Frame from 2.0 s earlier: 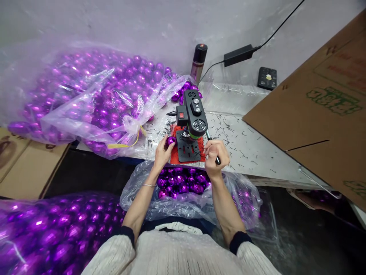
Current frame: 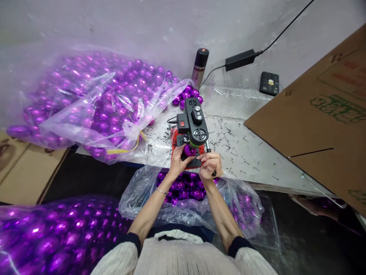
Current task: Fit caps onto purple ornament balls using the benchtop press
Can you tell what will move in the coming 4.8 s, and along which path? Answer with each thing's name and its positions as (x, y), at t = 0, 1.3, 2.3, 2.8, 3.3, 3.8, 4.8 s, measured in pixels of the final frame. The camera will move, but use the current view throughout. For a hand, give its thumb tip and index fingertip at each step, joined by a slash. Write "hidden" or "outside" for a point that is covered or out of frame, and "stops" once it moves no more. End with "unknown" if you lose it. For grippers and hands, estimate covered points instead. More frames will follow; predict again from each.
purple ornament ball: hidden (148, 115) (178, 147) (188, 150) (190, 150) (190, 151) (188, 157)
black press lever: (212, 168) (218, 164) (223, 160) (223, 160) (221, 162) (213, 167) (222, 162)
left hand: (194, 156)/(187, 144) (155, 120)/(150, 111) (179, 148)/(176, 142) (191, 157)/(186, 144) (195, 155)/(189, 143) (195, 156)/(190, 145) (192, 165)/(187, 151)
right hand: (210, 164)/(201, 166) (214, 154)/(205, 164) (219, 146)/(209, 159) (219, 146)/(210, 161) (215, 150)/(208, 161) (209, 162)/(202, 166) (217, 150)/(208, 160)

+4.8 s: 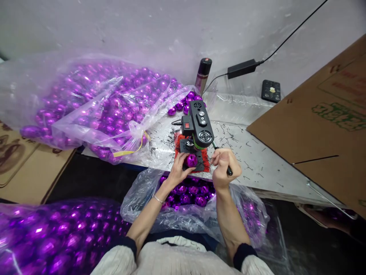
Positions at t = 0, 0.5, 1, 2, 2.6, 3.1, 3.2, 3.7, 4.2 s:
purple ornament ball: (172, 112) (172, 112) (175, 121) (193, 154) (194, 154) (193, 155) (191, 158) hidden hidden
black press lever: (226, 166) (222, 170) (222, 169) (222, 168) (215, 172) (226, 163) (227, 162) (226, 159) (226, 159)
left hand: (195, 169)/(190, 155) (172, 112)/(169, 112) (175, 117)/(175, 117) (197, 161)/(190, 148) (197, 162)/(190, 149) (198, 161)/(191, 148) (195, 165)/(189, 151) (178, 184)/(181, 177) (131, 159)/(117, 153)
right hand: (221, 154)/(212, 164) (219, 161)/(210, 169) (218, 160)/(209, 168) (217, 158)/(210, 166) (215, 169)/(205, 170) (222, 151)/(213, 165) (224, 148)/(214, 162) (169, 166)/(169, 160) (151, 109)/(152, 110)

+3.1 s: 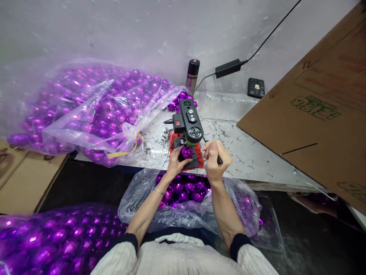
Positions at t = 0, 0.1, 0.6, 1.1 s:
left hand: (192, 158)/(185, 146) (190, 162)/(183, 149) (174, 182)/(177, 176) (126, 160)/(111, 155)
right hand: (211, 146)/(204, 159) (212, 143)/(205, 157) (163, 164)/(164, 158) (143, 111)/(144, 111)

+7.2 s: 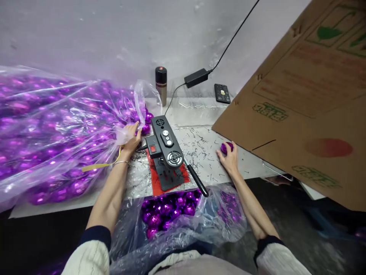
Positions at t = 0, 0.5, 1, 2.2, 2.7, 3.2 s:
purple ornament ball: (136, 116) (148, 105) hidden hidden hidden hidden
large clear bag of purple balls: (60, 137) outside outside (14, 150) stops
black power adapter with cable: (196, 77) (196, 77) (196, 77) (196, 77) (196, 78) (207, 80)
left hand: (142, 126)/(141, 125) (103, 108)/(110, 117) (65, 85)/(79, 86) (142, 159)/(145, 149) (148, 155)/(145, 145) (140, 148)/(148, 135)

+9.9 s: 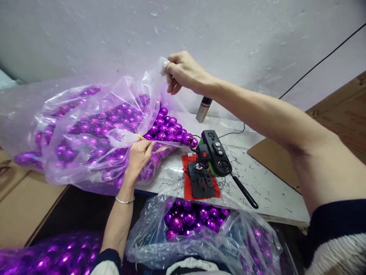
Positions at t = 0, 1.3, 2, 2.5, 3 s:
yellow ribbon tie: (141, 138) (141, 138) (141, 138) (141, 146) (142, 130)
left hand: (153, 143)/(154, 146) (179, 184)/(182, 175) (166, 158)/(167, 150) (134, 134)/(129, 138) (132, 110)/(134, 117)

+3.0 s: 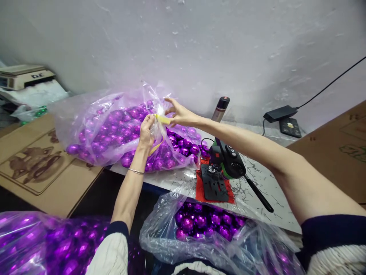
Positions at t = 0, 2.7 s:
yellow ribbon tie: (160, 130) (176, 142)
left hand: (154, 113)/(155, 119) (168, 129)/(166, 132)

